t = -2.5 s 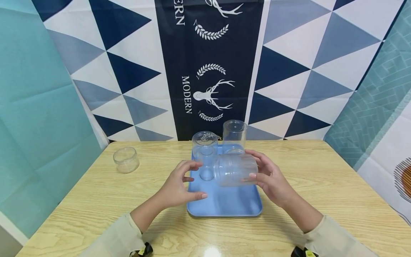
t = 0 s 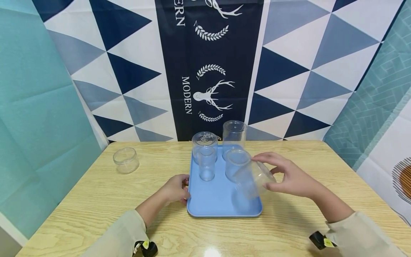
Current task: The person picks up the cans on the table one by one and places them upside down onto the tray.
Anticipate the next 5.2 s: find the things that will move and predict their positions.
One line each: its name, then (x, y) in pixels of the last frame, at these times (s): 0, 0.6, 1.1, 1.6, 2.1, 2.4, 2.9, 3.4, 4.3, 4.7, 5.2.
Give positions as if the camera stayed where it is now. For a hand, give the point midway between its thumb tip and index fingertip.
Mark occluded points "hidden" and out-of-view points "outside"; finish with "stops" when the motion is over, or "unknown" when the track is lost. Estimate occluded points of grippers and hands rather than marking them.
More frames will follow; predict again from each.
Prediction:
large clear plastic can: (254, 180) (246, 192) (244, 191) stops
left hand: (198, 188) (198, 188) (198, 187) (198, 187) (198, 187) (198, 186) (196, 182) (190, 176) (162, 169) (151, 167) (140, 162)
right hand: (264, 171) (250, 185) (246, 186) (244, 187) (245, 188) (246, 186) (245, 185) (238, 189) (218, 202) (212, 204) (202, 205)

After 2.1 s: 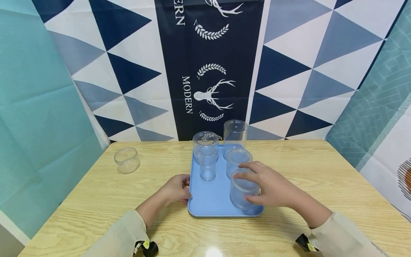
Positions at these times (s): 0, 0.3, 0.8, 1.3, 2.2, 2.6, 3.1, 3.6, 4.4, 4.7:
left hand: (199, 187) (199, 186) (197, 182) (191, 176) (162, 169) (152, 167) (141, 162) (141, 158) (143, 151) (143, 152)
right hand: (246, 188) (246, 186) (246, 185) (238, 189) (219, 202) (212, 204) (202, 205) (193, 211) (179, 210) (176, 206)

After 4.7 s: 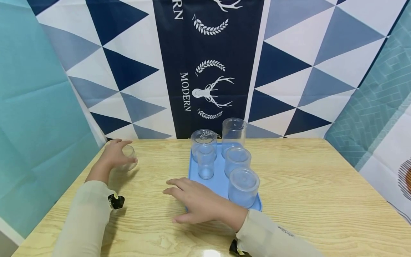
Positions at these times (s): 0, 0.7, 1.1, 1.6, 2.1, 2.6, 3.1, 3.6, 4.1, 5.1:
short clear plastic can: (125, 158) (126, 158) (128, 159) (136, 159) (144, 160) (149, 161) (157, 162) (162, 167) (171, 173) (189, 176)
left hand: (140, 150) (140, 153) (142, 156) (150, 156) (157, 158) (161, 160) (166, 160) (171, 167) (177, 172) (190, 178)
right hand: (174, 206) (170, 195) (172, 187) (178, 179) (184, 176) (189, 174) (193, 172) (195, 169) (200, 164) (206, 168)

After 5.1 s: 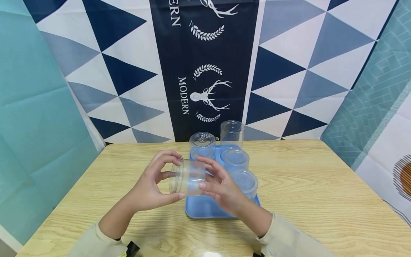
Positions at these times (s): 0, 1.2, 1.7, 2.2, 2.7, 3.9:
short clear plastic can: (187, 178) (216, 172) (215, 173) (211, 179) (206, 191) (207, 193)
left hand: (189, 180) (194, 184) (194, 192) stops
right hand: (204, 170) (231, 163) (225, 166) (215, 174) (204, 188) (203, 192)

